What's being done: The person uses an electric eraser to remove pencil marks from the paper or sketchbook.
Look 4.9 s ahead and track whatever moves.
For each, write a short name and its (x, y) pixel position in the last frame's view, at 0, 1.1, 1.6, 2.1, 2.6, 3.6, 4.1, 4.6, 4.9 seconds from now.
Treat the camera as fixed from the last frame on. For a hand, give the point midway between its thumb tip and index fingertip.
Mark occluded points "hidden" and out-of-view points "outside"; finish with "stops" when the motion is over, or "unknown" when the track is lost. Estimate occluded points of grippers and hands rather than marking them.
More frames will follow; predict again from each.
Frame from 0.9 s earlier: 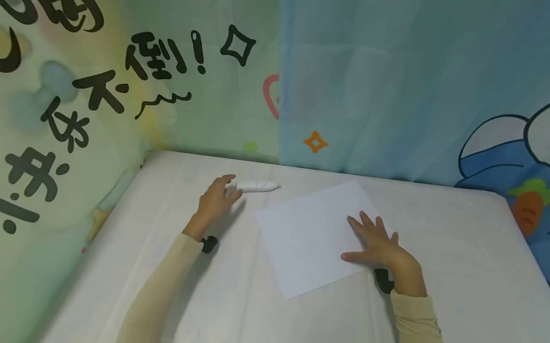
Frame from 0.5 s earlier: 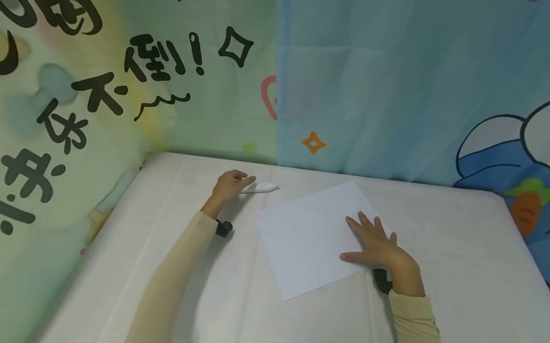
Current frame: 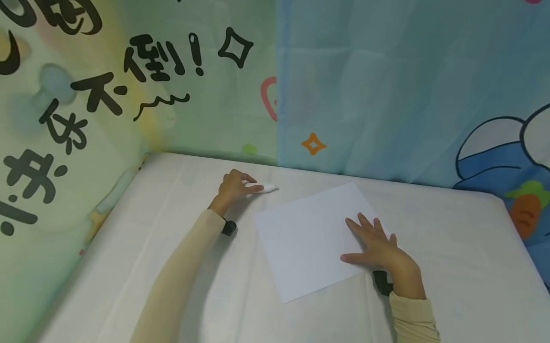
white electric eraser: (254, 189) (251, 182) (254, 199) (257, 206) (259, 210) stops
left hand: (278, 185) (276, 183) (279, 198) (283, 205) (285, 210) stops

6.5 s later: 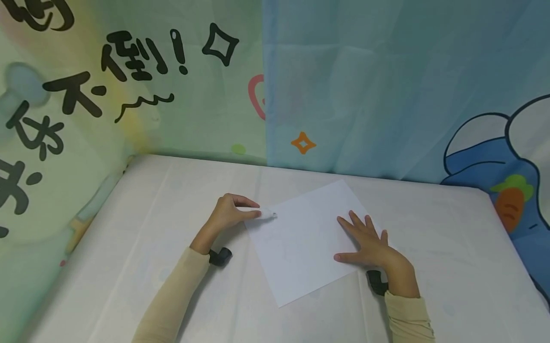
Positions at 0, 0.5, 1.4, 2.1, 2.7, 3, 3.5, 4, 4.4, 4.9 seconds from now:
left hand: (279, 208) (280, 212) (277, 208) (273, 204) (275, 203) (273, 201) (271, 196) (273, 200) (276, 200) (278, 201)

